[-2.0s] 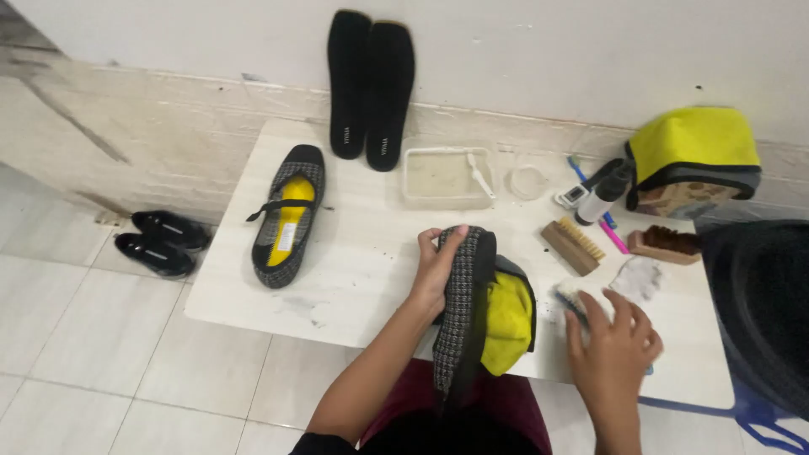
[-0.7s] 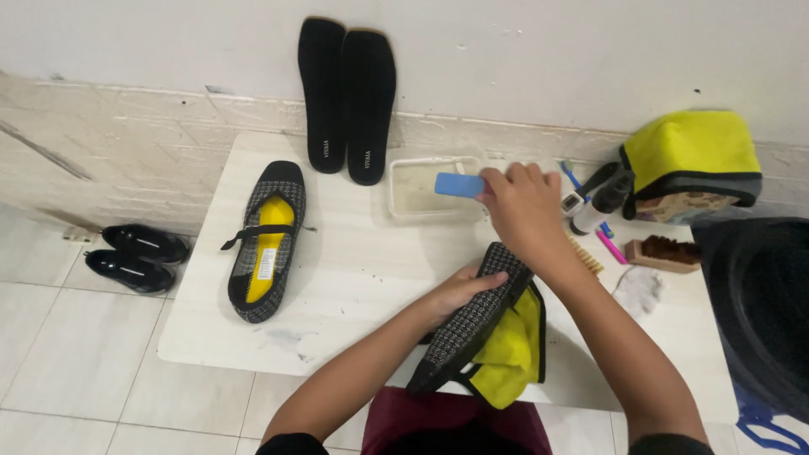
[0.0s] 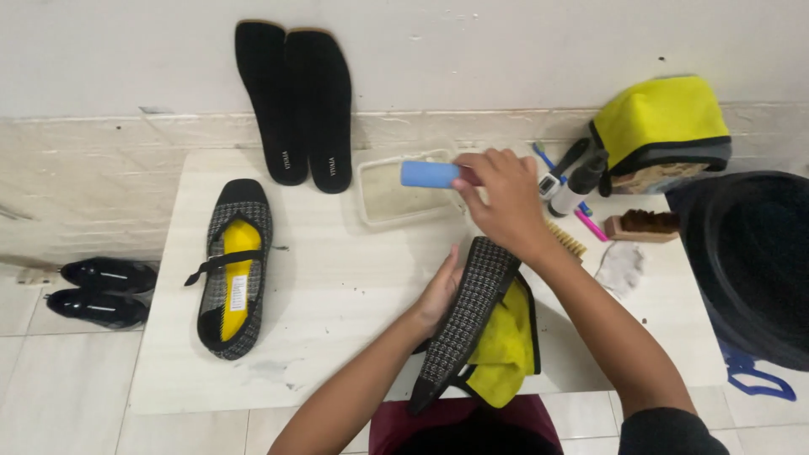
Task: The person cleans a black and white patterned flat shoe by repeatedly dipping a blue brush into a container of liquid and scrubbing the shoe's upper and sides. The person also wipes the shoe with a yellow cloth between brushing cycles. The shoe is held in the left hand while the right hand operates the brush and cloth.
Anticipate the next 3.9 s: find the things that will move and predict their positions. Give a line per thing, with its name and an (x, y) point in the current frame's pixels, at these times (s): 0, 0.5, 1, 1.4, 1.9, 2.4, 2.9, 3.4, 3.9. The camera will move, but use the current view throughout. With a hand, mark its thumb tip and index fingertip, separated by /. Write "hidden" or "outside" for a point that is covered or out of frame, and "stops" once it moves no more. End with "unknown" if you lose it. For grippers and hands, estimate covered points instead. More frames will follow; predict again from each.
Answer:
blue brush with red handle: (450, 176) (515, 286) (511, 288) (528, 234) (511, 166) (517, 157) (515, 270) (487, 339) (489, 326)
left hand: (458, 250)/(496, 266) (492, 271)/(500, 286) (479, 263)/(484, 282) (482, 263)/(485, 282) (490, 261)/(484, 282) (482, 266)/(479, 289) (469, 250)/(484, 266) stops
right hand: (452, 184)/(457, 166) (514, 243)/(542, 266) (509, 250)/(529, 268) (541, 203)/(553, 225) (520, 170)/(536, 167) (524, 165)/(541, 154) (501, 234)/(533, 254) (476, 297)/(502, 310) (482, 282)/(506, 295)

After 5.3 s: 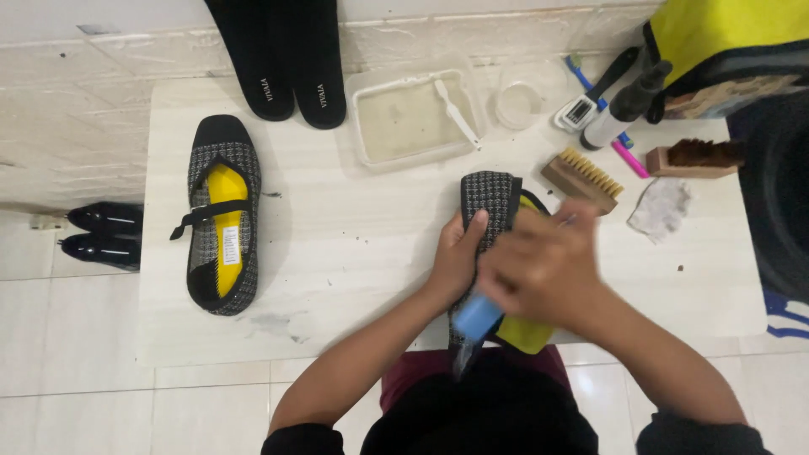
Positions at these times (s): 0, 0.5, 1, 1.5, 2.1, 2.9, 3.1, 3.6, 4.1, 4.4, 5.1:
black and white patterned flat shoe: (480, 259) (476, 262) (482, 279) (479, 278) (484, 276) (483, 278) (479, 277) (476, 277) (479, 268) (487, 253) (494, 260)
blue brush with red handle: (483, 308) (485, 338) (522, 256) (525, 204) (425, 105) (526, 240) (530, 226) (504, 313) (496, 320) (484, 328) (452, 388)
left hand: (483, 207)/(493, 221) (487, 204)/(496, 218) (493, 203)/(503, 221) (489, 209)/(498, 222) (491, 206)/(492, 216) (492, 209)/(506, 234) (492, 208)/(500, 230) (490, 207)/(496, 238) (493, 207)/(493, 244) (490, 210)/(495, 235) (482, 215)/(500, 236)
right hand: (489, 255)/(510, 278) (466, 295)/(492, 304) (510, 212)/(533, 223) (533, 155)/(548, 172) (426, 115)/(432, 92) (506, 213)/(519, 215) (516, 190)/(531, 193) (483, 282)/(498, 281) (487, 263)/(508, 278) (479, 306)/(495, 318) (414, 373)/(442, 366)

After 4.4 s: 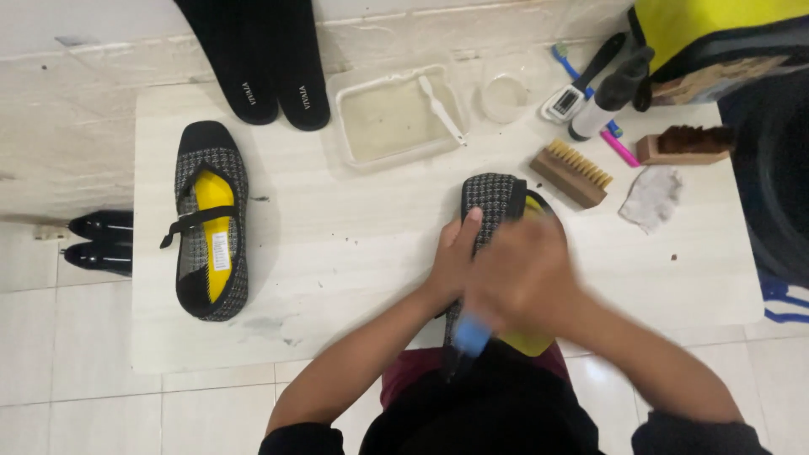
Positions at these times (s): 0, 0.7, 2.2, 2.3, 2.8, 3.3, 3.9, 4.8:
black and white patterned flat shoe: (475, 253) (484, 260) (473, 279) (479, 282) (464, 285) (485, 217) (490, 211) (476, 284)
blue brush with red handle: (474, 329) (441, 391) (503, 284) (518, 220) (488, 314) (473, 322) (456, 329) (503, 287)
left hand: (477, 210)/(484, 235) (470, 215)/(489, 235) (478, 213)/(488, 241) (483, 214)/(494, 245) (478, 214)/(488, 247) (480, 220)/(489, 239) (475, 215)/(503, 234) (481, 211)/(492, 247)
right hand: (468, 307)/(485, 318) (402, 377)/(430, 369) (480, 245)/(505, 251) (516, 175)/(533, 187) (464, 276)/(486, 280) (482, 256)/(479, 257) (447, 274)/(460, 276) (490, 242)/(508, 251)

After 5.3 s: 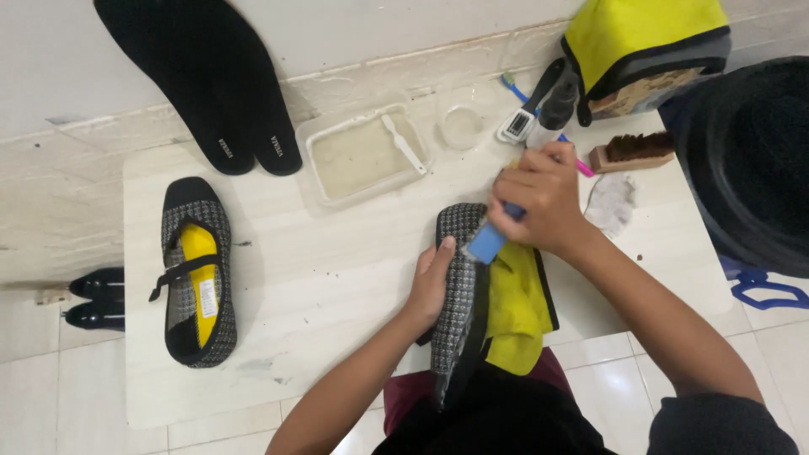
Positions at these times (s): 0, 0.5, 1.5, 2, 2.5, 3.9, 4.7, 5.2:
black and white patterned flat shoe: (460, 303) (456, 299) (408, 230) (437, 243) (390, 210) (374, 270) (365, 211) (399, 185)
blue brush with red handle: (494, 235) (566, 214) (594, 270) stops
yellow cloth with dark trim: (520, 307) (520, 307) (550, 267) (466, 140) (585, 347) (468, 227) (370, 354) (417, 279)
left hand: (456, 234)/(471, 261) (460, 233)/(462, 237) (358, 160)/(407, 151) (424, 147)/(469, 188) (330, 124)/(394, 109) (290, 146)/(363, 184) (297, 139)/(366, 128) (332, 128)/(357, 103)
right hand: (485, 195)/(506, 206) (568, 212)/(584, 202) (595, 237)/(592, 215) (464, 162)/(480, 82) (572, 354)/(569, 364) (465, 178)/(463, 176) (398, 357)/(357, 348) (419, 296)/(392, 311)

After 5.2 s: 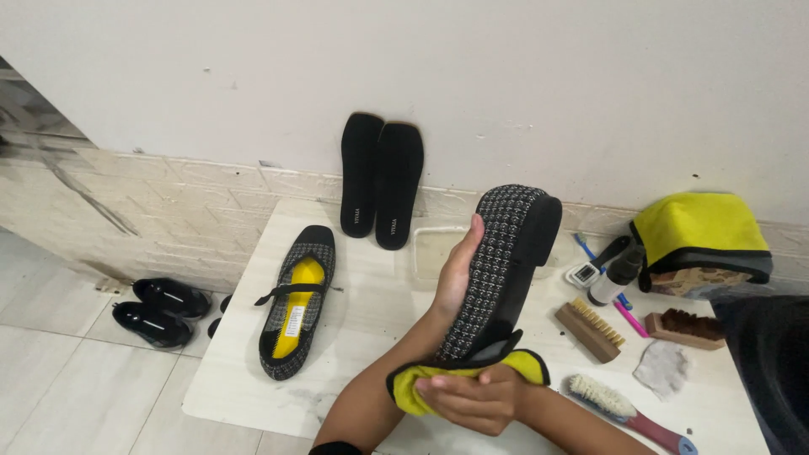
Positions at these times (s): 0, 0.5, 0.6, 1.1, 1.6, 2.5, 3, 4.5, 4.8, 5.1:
black and white patterned flat shoe: (499, 278) (501, 277) (486, 278) (497, 292) (469, 282) (471, 373) (470, 374) (476, 393) (478, 390) (486, 388)
blue brush with red handle: (629, 415) (629, 415) (629, 415) (629, 415) (629, 415) (631, 362) (469, 240) (505, 385) (508, 375) (568, 235)
yellow cloth with dark trim: (465, 377) (486, 338) (500, 323) (461, 391) (495, 392) (520, 390) stops
left hand: (475, 224)/(483, 216) (481, 221)/(492, 221) (480, 221)/(491, 222) (480, 228)/(487, 221) (461, 208)/(478, 202) (500, 313)/(513, 335) (477, 308)/(509, 328) (492, 334)/(506, 337) (487, 330)/(505, 337) (502, 355)/(519, 339)
right hand: (467, 391)/(437, 396) (506, 347)/(486, 318) (502, 306)/(500, 290) (429, 435)/(411, 425) (546, 412)/(527, 362) (650, 371)/(640, 357) (477, 247)/(473, 230) (495, 332)/(510, 344) (490, 335)/(514, 347) (577, 230)/(596, 235)

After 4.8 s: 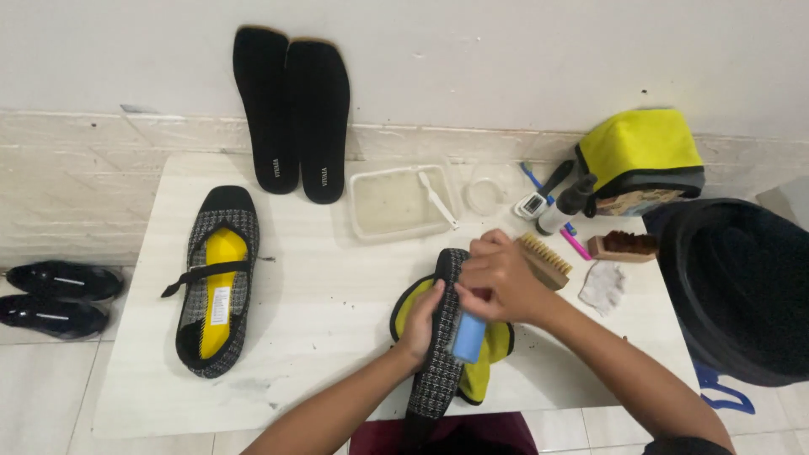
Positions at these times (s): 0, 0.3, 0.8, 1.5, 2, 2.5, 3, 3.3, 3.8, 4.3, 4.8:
blue brush with red handle: (471, 329) (522, 168) (504, 180) (487, 293) (471, 331) (493, 265) (514, 161) (493, 183) (498, 274) (468, 338) (482, 298)
left hand: (444, 281)/(464, 285) (462, 305)/(478, 285) (456, 283)/(472, 289) (471, 299)/(481, 290) (469, 306)/(483, 297) (469, 306)/(483, 298) (467, 300)/(482, 293) (470, 298)/(482, 289) (471, 302)/(483, 294) (460, 305)/(478, 301) (467, 306)/(483, 298)
right hand: (450, 291)/(476, 298) (532, 161)/(552, 166) (515, 176)/(525, 169) (482, 262)/(501, 277) (470, 272)/(490, 290) (485, 239)/(510, 257) (523, 156)/(541, 146) (505, 175)/(516, 165) (490, 238)/(517, 252) (464, 283)/(484, 294) (485, 254)/(503, 267)

